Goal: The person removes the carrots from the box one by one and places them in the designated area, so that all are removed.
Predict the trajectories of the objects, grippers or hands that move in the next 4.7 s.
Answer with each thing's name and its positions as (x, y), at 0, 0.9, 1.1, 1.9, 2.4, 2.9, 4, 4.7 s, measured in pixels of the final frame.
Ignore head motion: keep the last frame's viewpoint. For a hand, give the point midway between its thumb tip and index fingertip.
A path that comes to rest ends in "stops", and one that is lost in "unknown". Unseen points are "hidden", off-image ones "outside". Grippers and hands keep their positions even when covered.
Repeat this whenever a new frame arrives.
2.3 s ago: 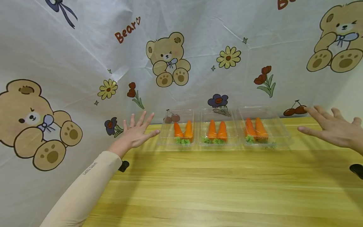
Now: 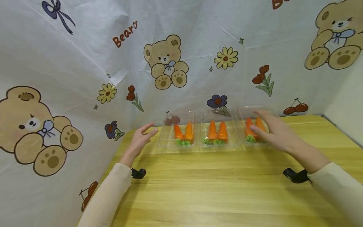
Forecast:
clear plastic clamshell box: (178, 132) (178, 132) (178, 132) (176, 134) (175, 134) (174, 136) (170, 140) (168, 142)
light orange toy carrot: (189, 132) (189, 132) (189, 132) (186, 133) (184, 134) (182, 135) (177, 137) (174, 139)
dark orange toy carrot: (179, 132) (179, 132) (179, 132) (174, 135) (172, 138) (170, 139) (167, 144) (165, 148)
left hand: (157, 127) (163, 129) (163, 129) (160, 132) (160, 136) (158, 138) (157, 146) (151, 147)
right hand: (255, 119) (229, 127) (223, 130) (206, 140) (195, 150) (190, 154) (176, 158) (177, 161)

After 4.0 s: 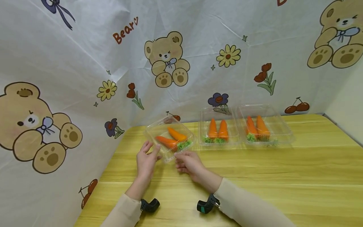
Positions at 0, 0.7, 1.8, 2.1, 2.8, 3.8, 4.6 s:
clear plastic clamshell box: (171, 138) (168, 141) (168, 147) (168, 147) stops
light orange toy carrot: (178, 136) (175, 138) (173, 142) (172, 143) (168, 145) stops
dark orange toy carrot: (167, 143) (166, 146) (167, 151) (166, 153) stops
left hand: (158, 144) (151, 146) (143, 150) (141, 152) (138, 156) stops
right hand: (176, 156) (178, 160) (187, 163) (188, 163) (191, 159) (195, 157) (190, 167)

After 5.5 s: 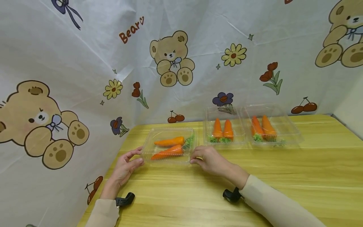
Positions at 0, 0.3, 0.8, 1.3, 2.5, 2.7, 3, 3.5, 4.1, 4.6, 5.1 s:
clear plastic clamshell box: (169, 147) (169, 146) (168, 146) (168, 146) (168, 146) (168, 145) (168, 144) (168, 143) (168, 141) stops
right hand: (192, 163) (192, 162) (192, 161) (192, 160) (193, 154) (192, 151) (192, 144) (190, 129) (192, 113) (195, 107) (196, 108)

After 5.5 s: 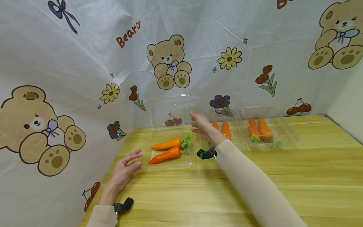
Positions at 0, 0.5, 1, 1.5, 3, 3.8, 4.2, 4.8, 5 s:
light orange toy carrot: (167, 145) (167, 145) (167, 145) (167, 145) (166, 146) (166, 147) (166, 144) (164, 137) (167, 134)
right hand: (194, 113) (191, 115) (180, 120) (171, 132) (170, 143) (171, 146) (170, 144) (169, 137) (170, 134)

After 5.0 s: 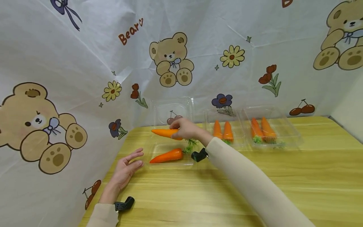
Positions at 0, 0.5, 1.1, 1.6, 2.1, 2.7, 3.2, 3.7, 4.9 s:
light orange toy carrot: (168, 134) (175, 131) (185, 132) (199, 129) (214, 131) (235, 130) (257, 127) (282, 122) (302, 132)
right hand: (172, 134) (178, 131) (189, 131) (203, 130) (219, 131) (240, 131) (262, 128) (287, 122) (311, 133)

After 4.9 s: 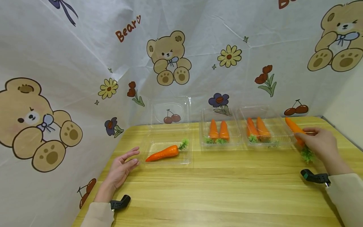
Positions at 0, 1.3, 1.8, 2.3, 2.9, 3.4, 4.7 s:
right hand: (304, 133) (305, 134) (305, 125) (294, 118) (268, 117) (244, 121) (197, 133)

